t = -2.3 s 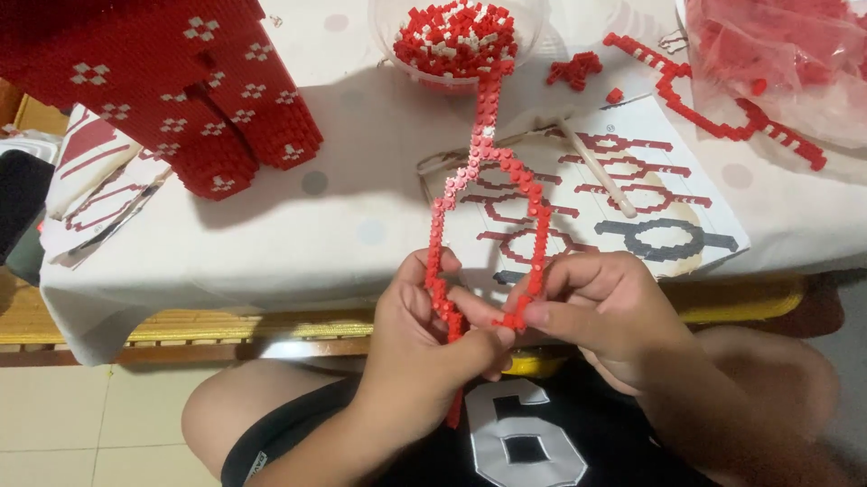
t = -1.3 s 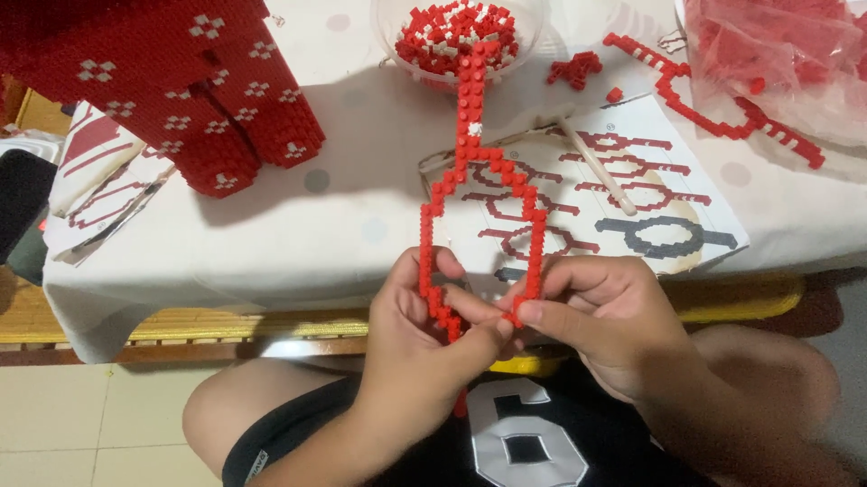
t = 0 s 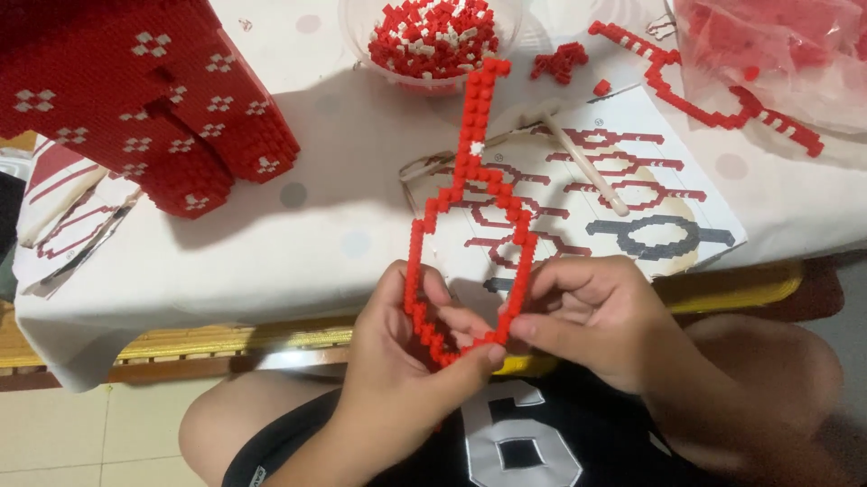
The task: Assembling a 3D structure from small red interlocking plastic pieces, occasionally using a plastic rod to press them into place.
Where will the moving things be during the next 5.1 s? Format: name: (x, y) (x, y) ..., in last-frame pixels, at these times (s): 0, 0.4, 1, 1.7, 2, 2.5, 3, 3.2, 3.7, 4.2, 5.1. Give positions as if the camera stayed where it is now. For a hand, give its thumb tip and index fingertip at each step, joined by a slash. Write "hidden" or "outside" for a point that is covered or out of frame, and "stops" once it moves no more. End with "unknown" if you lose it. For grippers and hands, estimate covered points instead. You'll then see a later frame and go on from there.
red oval brick ring with two arms: (467, 262) (463, 261) (464, 253) (473, 255) (457, 253) (421, 246) (393, 245) (377, 251) (363, 256) (361, 260) (351, 259)
left hand: (500, 350)/(447, 309) (492, 340)/(436, 314) (497, 333)/(441, 299) (491, 330)/(450, 292) (476, 319)/(442, 289) (450, 312)/(408, 283) (410, 302)/(381, 278) (396, 306)/(369, 285) (379, 311)/(358, 287) (382, 316)/(354, 288) (369, 314)/(340, 291)
right hand: (511, 329)/(509, 318) (507, 330)/(502, 318) (504, 324)/(508, 320) (529, 294)/(517, 303) (568, 263)/(535, 263) (617, 107)/(623, 93) (477, 26)/(475, 40) (475, 17)/(463, 41) (452, 17)/(444, 44) (466, 24)/(465, 29) outside/(473, 27)

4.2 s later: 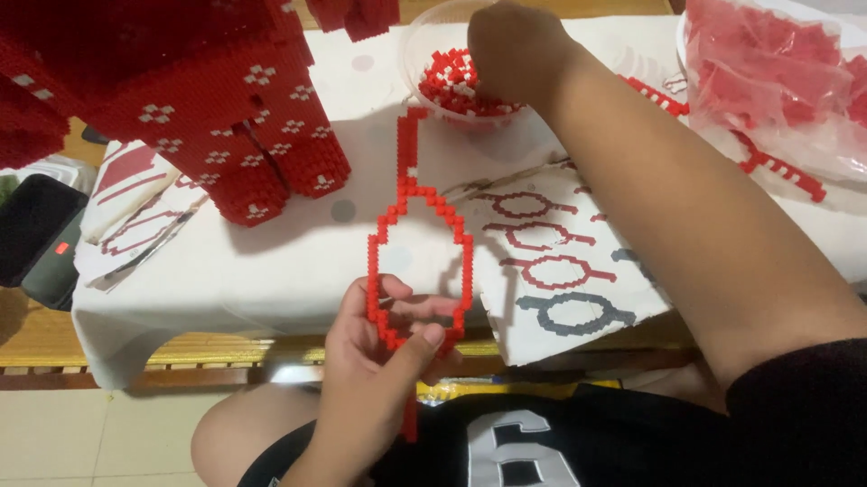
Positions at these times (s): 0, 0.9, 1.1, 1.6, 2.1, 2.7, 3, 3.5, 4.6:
red oval brick ring with two arms: (419, 273) (409, 272) (412, 270) (439, 267) (511, 273) (514, 276) (513, 277) (513, 278) (518, 286)
small red brick: hidden hidden hidden (565, 213) (595, 325) (583, 337) (573, 333) (571, 333) (571, 340)
left hand: (436, 326)/(409, 299) (424, 324)/(396, 302) (425, 323)/(402, 298) (467, 326)/(430, 296) (544, 344)/(499, 305) (551, 345)/(503, 311) (547, 344)/(500, 311) (549, 345)/(500, 315) (556, 353)/(507, 332)
right hand: (507, 71)/(506, 75) (512, 50)/(512, 74) (489, 73)/(520, 67) (570, 211)/(555, 212) (597, 337)/(587, 314) (582, 346)/(587, 333) (572, 341)/(578, 325) (573, 339)/(575, 324) (573, 344)/(574, 335)

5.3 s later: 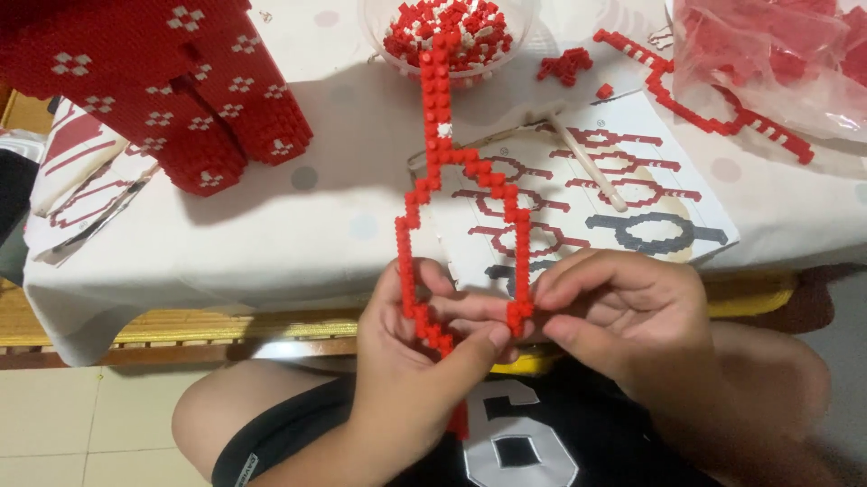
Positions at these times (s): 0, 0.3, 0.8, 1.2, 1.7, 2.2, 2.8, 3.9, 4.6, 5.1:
red oval brick ring with two arms: (462, 253) (470, 262) (454, 299) (464, 310) (479, 277) (528, 239) (536, 222) (544, 227) (550, 230) (529, 226)
left hand: (506, 330)/(449, 301) (518, 346)/(457, 317) (517, 352)/(483, 307) (519, 353)/(496, 309) (520, 355)/(462, 319) (317, 285)/(471, 248) (486, 287)/(493, 259) (489, 291)/(494, 270) (502, 305)/(468, 285) (485, 290)/(476, 264)
right hand: (544, 330)/(547, 307) (539, 336)/(549, 321) (535, 347)/(545, 319) (530, 351)/(543, 328) (569, 335)/(548, 270) (560, 291)/(555, 278) (537, 281)/(534, 269) (541, 291)/(540, 283) (538, 299)/(536, 282) (535, 286)/(525, 274)

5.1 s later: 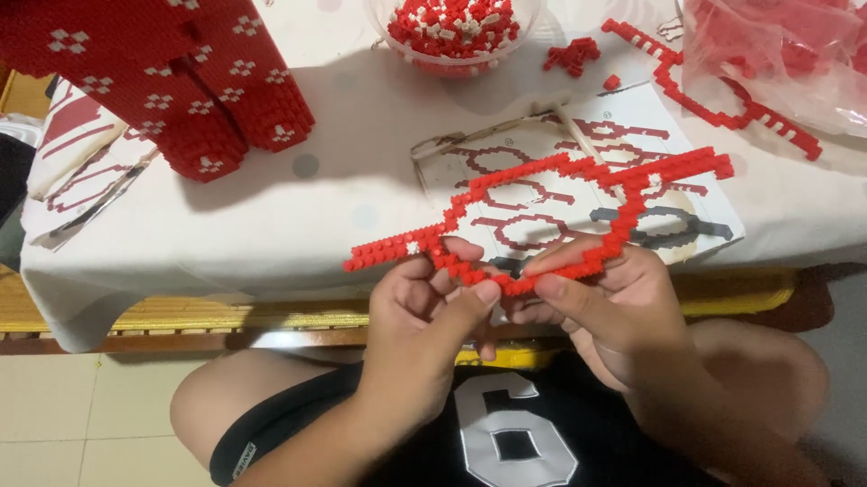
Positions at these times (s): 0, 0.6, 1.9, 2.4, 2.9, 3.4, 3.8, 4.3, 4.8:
red oval brick ring with two arms: (536, 223) (537, 221) (556, 266) (506, 233) (403, 171) (381, 195) stops
white plastic rod with hammer head: (587, 143) (587, 143) (587, 143) (587, 143) (587, 143) (587, 143) (650, 147) (423, 227) (513, 137)
left hand: (491, 288)/(483, 261) (497, 289)/(466, 265) (461, 319)/(497, 285) (435, 299)/(465, 315) (374, 266)/(342, 218) (389, 298)/(357, 218) (399, 314)/(371, 229) (386, 311)/(368, 219) (388, 313)/(370, 229)
right hand: (541, 284)/(531, 272) (536, 288)/(528, 274) (554, 328)/(551, 319) (509, 296)/(498, 283) (457, 190)/(436, 214) (621, 212)/(643, 187) (709, 192)/(703, 173) (512, 253)/(492, 227) (535, 221)/(519, 225)

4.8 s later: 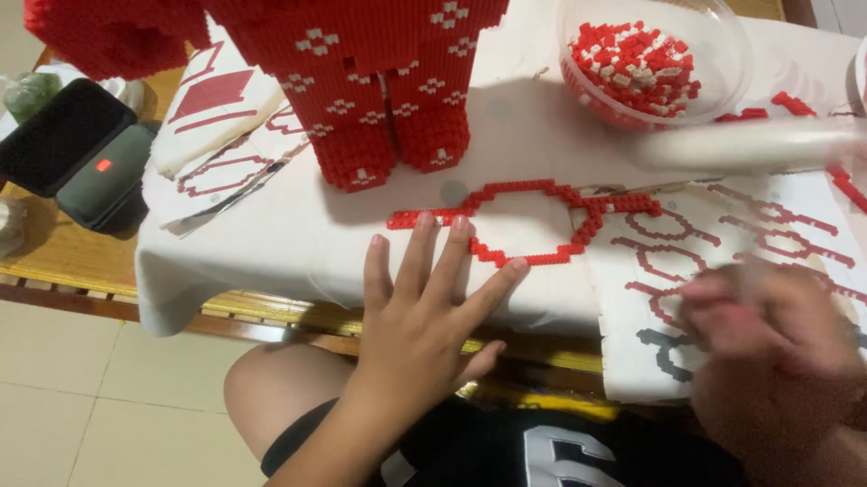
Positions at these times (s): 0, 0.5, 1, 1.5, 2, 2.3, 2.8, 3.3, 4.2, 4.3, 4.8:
red oval brick ring with two arms: (524, 223) (524, 223) (524, 223) (515, 246) (514, 241) (563, 273) (628, 317) (668, 346) (714, 367) (711, 370) (722, 390)
white plastic rod with hammer head: (759, 210) (636, 223) (760, 221) (716, 203) stops
left hand: (495, 345)/(520, 263) (491, 348)/(521, 266) (408, 252)/(401, 201) (372, 261)/(376, 212) (372, 266)/(370, 215) (403, 282)/(386, 221) (449, 331)/(429, 259) (483, 378)/(463, 300) (526, 350)/(520, 261) (527, 343)/(520, 260) (520, 369)/(510, 284)
right hand: (724, 294)/(695, 292) (698, 291)/(678, 270) (770, 241)/(774, 219) (676, 269)/(686, 217) (659, 225)/(635, 204) (746, 254)/(743, 227) (864, 319)/(847, 268) outside outside outside outside

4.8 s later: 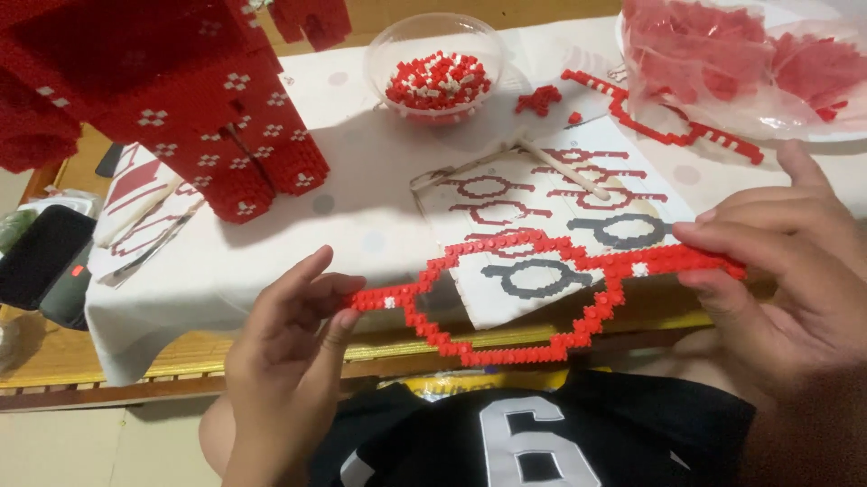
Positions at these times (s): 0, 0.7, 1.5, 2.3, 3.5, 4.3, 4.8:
red oval brick ring with two arms: (515, 298) (498, 172) outside hidden hidden outside outside
left hand: (351, 315)/(324, 254) (373, 192)/(347, 126) outside unknown
right hand: (682, 259)/(690, 227) (627, 137)/(635, 105) outside outside unknown

